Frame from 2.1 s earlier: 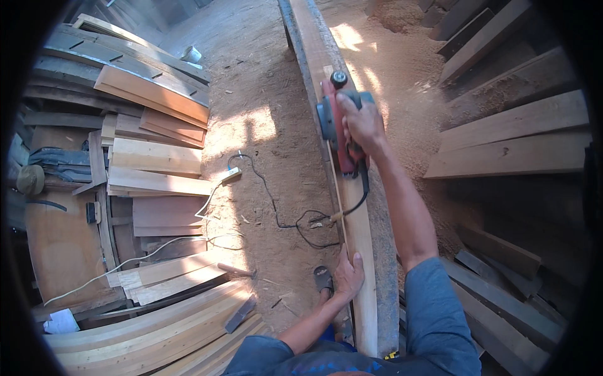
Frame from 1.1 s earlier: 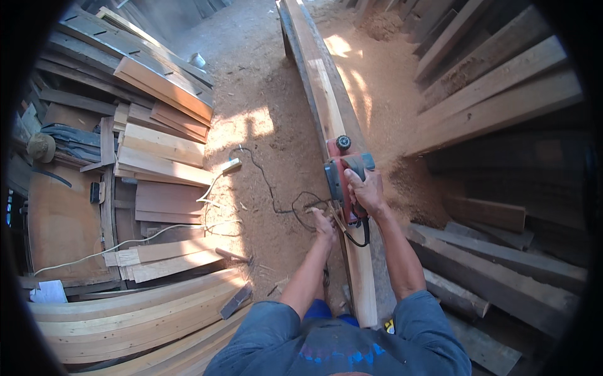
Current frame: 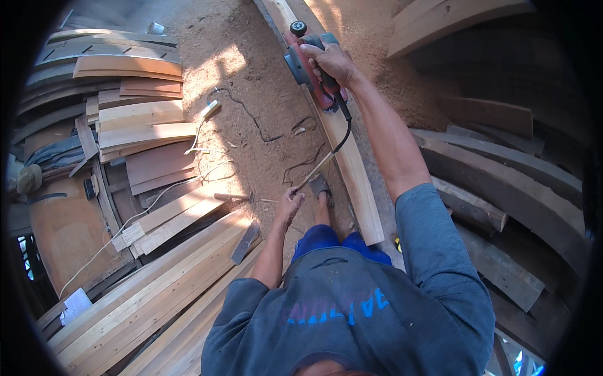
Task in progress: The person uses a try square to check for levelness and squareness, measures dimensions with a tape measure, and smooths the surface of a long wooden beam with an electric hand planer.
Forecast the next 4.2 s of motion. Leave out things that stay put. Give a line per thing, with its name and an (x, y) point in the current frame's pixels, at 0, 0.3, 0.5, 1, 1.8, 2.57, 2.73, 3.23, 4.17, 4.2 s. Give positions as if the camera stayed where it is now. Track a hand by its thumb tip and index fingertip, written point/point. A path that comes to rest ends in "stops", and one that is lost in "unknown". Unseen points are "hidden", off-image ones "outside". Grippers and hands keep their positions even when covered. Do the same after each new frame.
red and grey electric hand planer: (314, 66) (357, 159) (378, 223) (356, 168) (379, 244) (336, 104) (316, 56) outside (351, 168) (352, 169)
long pale wooden beam: (334, 127) (334, 127) (334, 127) (334, 127) (334, 127) (334, 127) (334, 127) (292, 41) (307, 66) (307, 66)
black planer power cord with taped splice: (311, 175) (335, 227) (341, 255) (332, 231) (346, 266) (318, 164) (318, 164) (318, 164) (325, 204) (325, 206)
left hand: (298, 193)/(299, 190) (314, 227)/(312, 224) (324, 244)/(323, 238) (314, 231)/(311, 226) (331, 257)/(330, 248) (304, 149)/(307, 154) (305, 112)/(315, 113) (323, 104)/(309, 105) (285, 165)/(303, 165) (286, 172)/(303, 173)
right hand: (302, 49)/(307, 56) (350, 164)/(354, 151) (375, 246)/(379, 223) (351, 174)/(359, 150) (378, 266)/(383, 241) (322, 94)/(325, 100) (307, 40)/(314, 54) outside (349, 186)/(352, 180) (349, 189)/(353, 185)

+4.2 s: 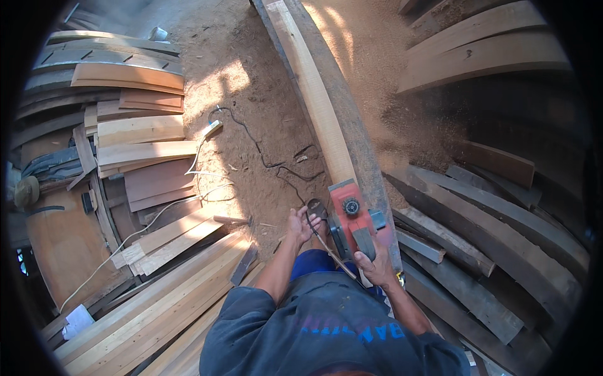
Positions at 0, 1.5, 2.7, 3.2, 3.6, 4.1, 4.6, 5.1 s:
red and grey electric hand planer: (358, 227) (389, 330) (346, 312) hidden hidden hidden hidden (346, 330)
long pale wooden beam: (321, 115) (353, 192) (332, 182) (303, 159) (309, 162) (309, 161) (311, 167) (344, 208)
black planer power cord with taped splice: (325, 243) (355, 326) stops
left hand: (290, 208)/(305, 207) (360, 232)/(352, 222) (340, 198)/(339, 186) (336, 197)/(337, 186) (344, 209)/(342, 196) (337, 207)/(336, 196) (337, 203)/(337, 193) (341, 202)/(344, 191)
right hand: (354, 249)/(358, 240) (388, 331)/(387, 329) (359, 318)/(355, 316) (351, 302)/(349, 300) (344, 299)/(343, 298) (341, 299)/(339, 298) (340, 299)/(338, 297) (352, 333)/(352, 332)

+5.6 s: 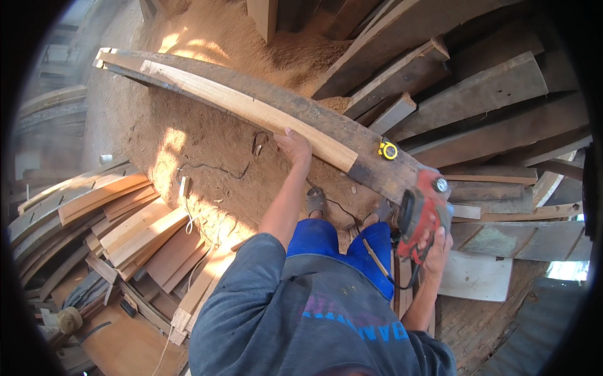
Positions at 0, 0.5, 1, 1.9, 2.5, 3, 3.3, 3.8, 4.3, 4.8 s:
red and grey electric hand planer: (424, 214) (355, 165) (325, 131) (328, 143) (364, 136) (421, 187) (418, 182) (418, 181) (429, 210) (429, 210)
long pale wooden beam: (254, 111) (249, 111) (249, 111) (249, 111) (249, 111) (238, 110) (231, 118) (225, 122) (205, 122) (87, 224)
left hand: (286, 128)/(272, 134) (302, 161)/(305, 153) (313, 165)/(322, 158) (305, 172)/(318, 161) (299, 158)/(300, 161) (327, 134)/(289, 151) (313, 155)/(289, 160) (302, 160)/(293, 163) (308, 174)/(305, 161) (193, 251)/(210, 162)
right hand: (438, 227)/(432, 218) (370, 181)/(364, 178) (334, 158)/(328, 136) (341, 168)/(335, 146) (371, 144)/(370, 145) (424, 195)/(424, 191) (422, 191)/(420, 187) (420, 185)/(421, 180) (342, 172)/(333, 152) (396, 316)/(234, 163)

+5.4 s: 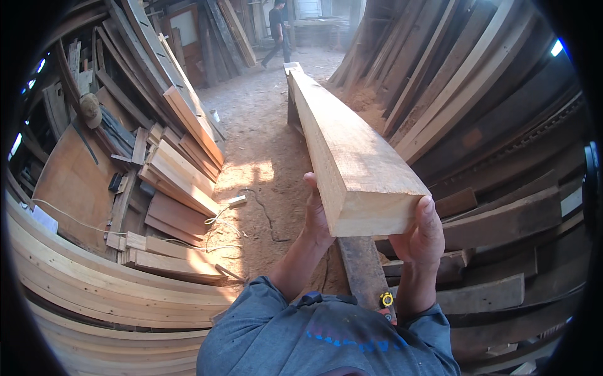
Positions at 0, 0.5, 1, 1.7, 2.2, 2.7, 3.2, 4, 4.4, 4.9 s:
long pale wooden beam: (347, 146) (351, 151) (366, 127) (358, 136) (352, 136) (354, 130) (338, 148) (340, 148) (312, 192) (306, 199)
left hand: (306, 177)/(347, 159) (324, 167)/(351, 163) (348, 142)/(346, 137) (326, 151)/(328, 144) (325, 151)/(329, 145) (330, 153)/(341, 144) (309, 164)/(347, 153) (319, 157)/(352, 151) (316, 255)/(323, 249) (308, 287)/(300, 278)
right hand: (429, 200)/(388, 169) (354, 260)/(391, 187) (406, 194)/(413, 160) (373, 204)/(397, 158) (369, 207)/(398, 157) (382, 195)/(402, 152) (342, 235)/(379, 177) (370, 228)/(379, 183) (332, 273)/(334, 271) (311, 292)/(313, 293)

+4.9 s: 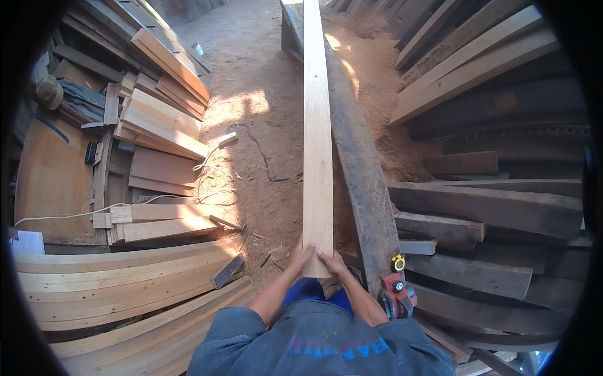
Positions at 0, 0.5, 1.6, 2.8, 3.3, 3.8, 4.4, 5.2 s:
long pale wooden beam: (318, 141) (327, 144) (367, 139) (525, 132) (482, 146) (383, 164) (361, 164) (354, 163)
left hand: (317, 244)/(308, 231) (321, 247)/(315, 244) (357, 232)/(396, 233) (444, 135)/(519, 123) (409, 170)/(490, 160) (384, 228)/(401, 233) (374, 237)/(362, 232) (364, 236)/(357, 238)
right hand: (321, 251)/(323, 250) (326, 254)/(328, 251) (389, 259)/(405, 241) unknown

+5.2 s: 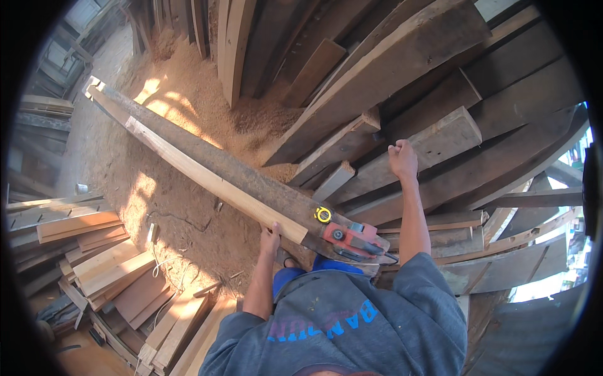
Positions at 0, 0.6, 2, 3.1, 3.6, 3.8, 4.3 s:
metal try square: hidden hidden hidden (354, 165) (229, 185) (195, 167) (195, 157)
left hand: (275, 222)/(275, 226) (280, 223)/(278, 223) (280, 224)/(278, 224) (275, 225)/(266, 222) (221, 217)/(220, 213) (194, 197)/(192, 195) (184, 178)/(183, 175)
right hand: (387, 147)/(397, 141) (392, 132)/(391, 134) (389, 162)/(388, 161) (333, 189)/(338, 189) (253, 227)/(253, 204) (259, 222)/(263, 198) (260, 224)/(262, 200)

